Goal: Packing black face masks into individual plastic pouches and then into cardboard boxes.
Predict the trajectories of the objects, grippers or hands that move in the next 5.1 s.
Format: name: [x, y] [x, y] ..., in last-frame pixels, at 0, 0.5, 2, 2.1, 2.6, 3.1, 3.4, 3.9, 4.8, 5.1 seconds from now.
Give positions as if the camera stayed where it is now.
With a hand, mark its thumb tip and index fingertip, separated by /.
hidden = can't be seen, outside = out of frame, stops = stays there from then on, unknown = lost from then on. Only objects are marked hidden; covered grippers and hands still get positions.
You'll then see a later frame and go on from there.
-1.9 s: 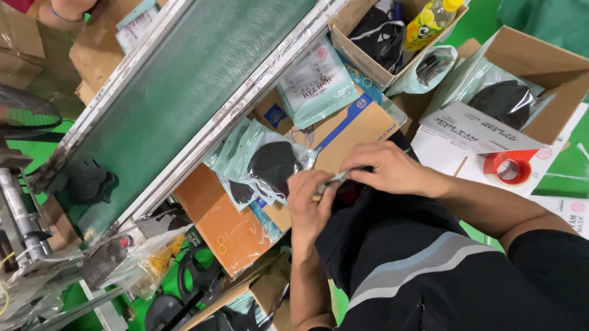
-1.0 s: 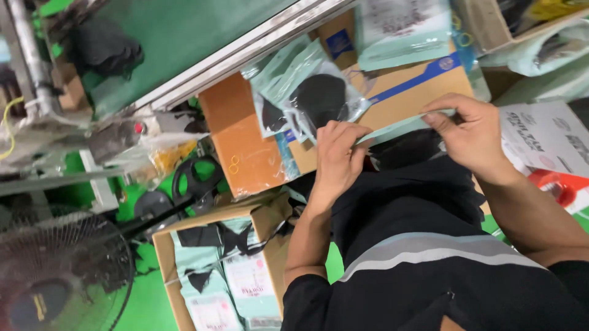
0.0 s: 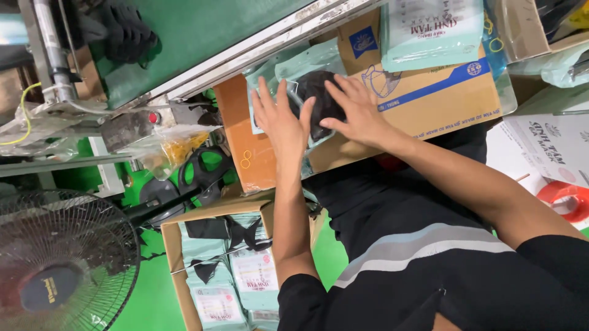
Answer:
stack of black face masks: [124, 33] [124, 33] [168, 4] outside [421, 109] [413, 101] [413, 98] [408, 91] [392, 78] [410, 74]
mint printed plastic pouch: [433, 29] [433, 29] [433, 29] [433, 29] [433, 29] [433, 29] [433, 29] [433, 29] [433, 29] [433, 13]
left hand: [314, 101]/[284, 81] [325, 120]/[303, 98] [193, 13]/outside [183, 6]/outside [385, 120]/[417, 90] [396, 124]/[380, 86] [403, 125]/[390, 78] [394, 110]/[381, 89] [373, 97]/[339, 68] [390, 90]/[374, 70]
right hand: [325, 125]/[329, 83] [414, 75]/[413, 62] [404, 89]/[399, 83] [403, 88]/[399, 82] [407, 119]/[434, 74] [405, 131]/[435, 73] [402, 128]/[418, 78] [409, 113]/[420, 94] [445, 61]/[445, 55] [427, 75]/[432, 70]

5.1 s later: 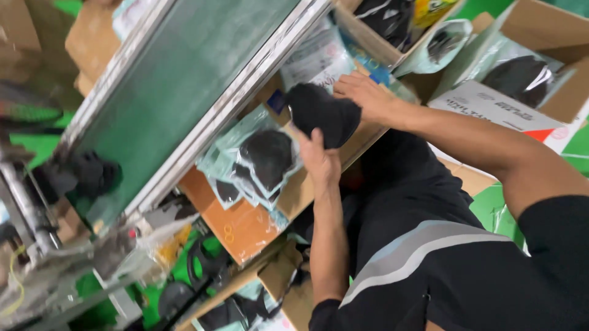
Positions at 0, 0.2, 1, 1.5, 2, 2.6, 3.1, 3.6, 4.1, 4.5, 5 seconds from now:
stack of black face masks: [322, 114] [330, 120] [349, 142] [331, 117] hidden hidden hidden hidden hidden hidden hidden
mint printed plastic pouch: [318, 63] [308, 82] [323, 99] [326, 106] [318, 158] [339, 169] [343, 166] [339, 165] [320, 166] [265, 140] [262, 159]
bunch of filled mask pouches: hidden hidden hidden hidden hidden hidden hidden hidden hidden [237, 150] [250, 153]
left hand: [317, 130]/[300, 119] [322, 131]/[324, 124] [333, 147]/[322, 141] [297, 159]/[318, 137] [313, 172]/[310, 161] [339, 174]/[333, 170] [336, 173]/[328, 163] [317, 176]/[313, 174] [294, 182]/[288, 179] [212, 169]/[182, 177] [212, 166]/[209, 160]
right hand: [340, 106]/[341, 100] [341, 114]/[340, 106] [345, 137]/[338, 117] [336, 142]/[331, 139] [348, 170]/[342, 140] [354, 166]/[348, 161] [353, 164]/[351, 157] [353, 157]/[349, 147] [334, 147]/[325, 123] [260, 132]/[269, 103] [249, 149]/[259, 126]

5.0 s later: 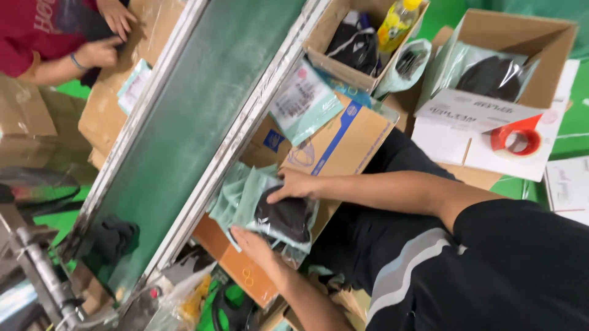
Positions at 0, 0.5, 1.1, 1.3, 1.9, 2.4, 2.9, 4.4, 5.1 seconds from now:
bunch of filled mask pouches: [271, 204] [276, 206] [296, 213] [358, 187] [531, 149] [479, 183] [475, 181] [483, 170] [479, 167]
white cardboard mask box: [495, 74] [495, 74] [495, 74] [495, 74] [495, 74] [468, 131] [464, 128] [460, 113] [454, 117]
left hand: [239, 224]/[234, 218] [266, 232]/[250, 227] [306, 229]/[266, 220] [306, 213]/[298, 198] [497, 101]/[497, 99] [467, 122]/[469, 112] [447, 141]/[465, 104] [457, 133]/[461, 104] [453, 135]/[459, 99]
right hand: [270, 202]/[275, 177] [279, 204]/[285, 166] [312, 222]/[296, 203] [383, 182]/[360, 156] [545, 167]/[540, 135] [513, 196]/[511, 179] [510, 196]/[501, 176] [512, 184]/[505, 166] [508, 181]/[498, 160]

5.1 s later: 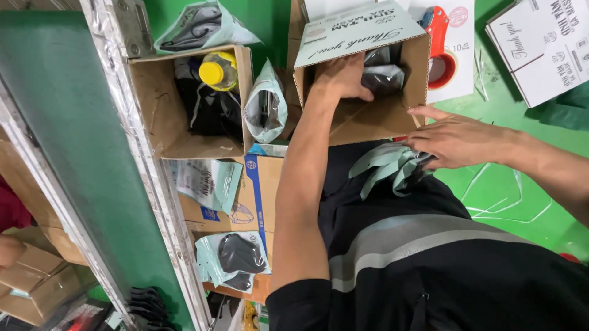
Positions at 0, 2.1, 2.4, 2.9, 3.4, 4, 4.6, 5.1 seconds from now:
bunch of filled mask pouches: [390, 167] hidden [381, 62] [372, 81] hidden hidden hidden hidden
mint pouch of black masks: [236, 254] [237, 256] [228, 265] [257, 249] [359, 102] [349, 112] [367, 72] [367, 79]
white cardboard mask box: [364, 75] [393, 60] [393, 60] [393, 60] [393, 60] [349, 110] [377, 55] [359, 73]
left hand: [370, 102]/[360, 45] [240, 255]/[224, 278] [224, 278]/[212, 281] [248, 272]/[219, 265] [339, 150]/[318, 136] [337, 124]/[333, 99] [344, 88]/[304, 63] [338, 74]/[325, 56]

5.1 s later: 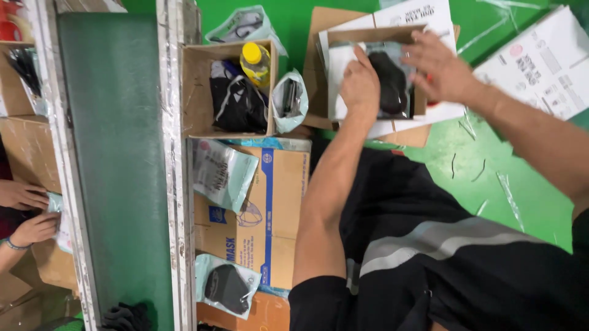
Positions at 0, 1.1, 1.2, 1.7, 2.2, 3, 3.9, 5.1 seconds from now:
white cardboard mask box: [377, 75] [400, 79] [400, 81] [381, 75] [372, 104] [392, 84] [395, 92] [395, 92]
red tape dispenser: [448, 103] [448, 103] [448, 103] [446, 61] [424, 79] [446, 68] [446, 79] [423, 95]
left hand: [362, 68]/[352, 49] [395, 99]/[342, 75] [392, 95]/[341, 71] [352, 74]/[327, 72] [349, 96]/[330, 94] [361, 76]/[345, 62] [236, 86]/[238, 84] [354, 80]/[357, 79]

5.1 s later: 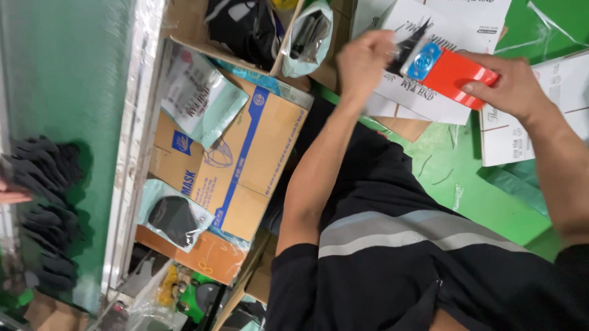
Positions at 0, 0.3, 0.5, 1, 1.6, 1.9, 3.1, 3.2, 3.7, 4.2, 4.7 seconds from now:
white cardboard mask box: [428, 64] [428, 64] [426, 64] [447, 63] [449, 34] [431, 62] [399, 6] [401, 14] [435, 21] [444, 44] outside
red tape dispenser: [451, 72] [455, 78] [453, 79] [460, 74] [523, 90] [514, 101] [479, 54] [482, 40] [495, 13] hidden hidden
single black face mask: [406, 51] [394, 55] [394, 55] [405, 54] [408, 28] [387, 52] [375, 3] [375, 3] outside [474, 28] hidden
left hand: [384, 35]/[386, 34] [350, 27]/[350, 29] [358, 42]/[351, 34] [393, 87]/[389, 26] [388, 64]/outside [379, 80]/[387, 14] [413, 82]/[416, 72] [417, 82]/[419, 76] [420, 13]/outside [446, 57]/[443, 26] [310, 169]/[299, 162]
right hand: [465, 89]/[466, 59] [465, 86]/[471, 67] [465, 85]/[472, 68] [472, 80]/[479, 65] [534, 101]/[547, 77] [512, 103]/[513, 80] [471, 56]/[485, 50] [470, 49]/[494, 31] [471, 44]/[481, 30] [497, 46]/[456, 45] [455, 7]/[430, 8]

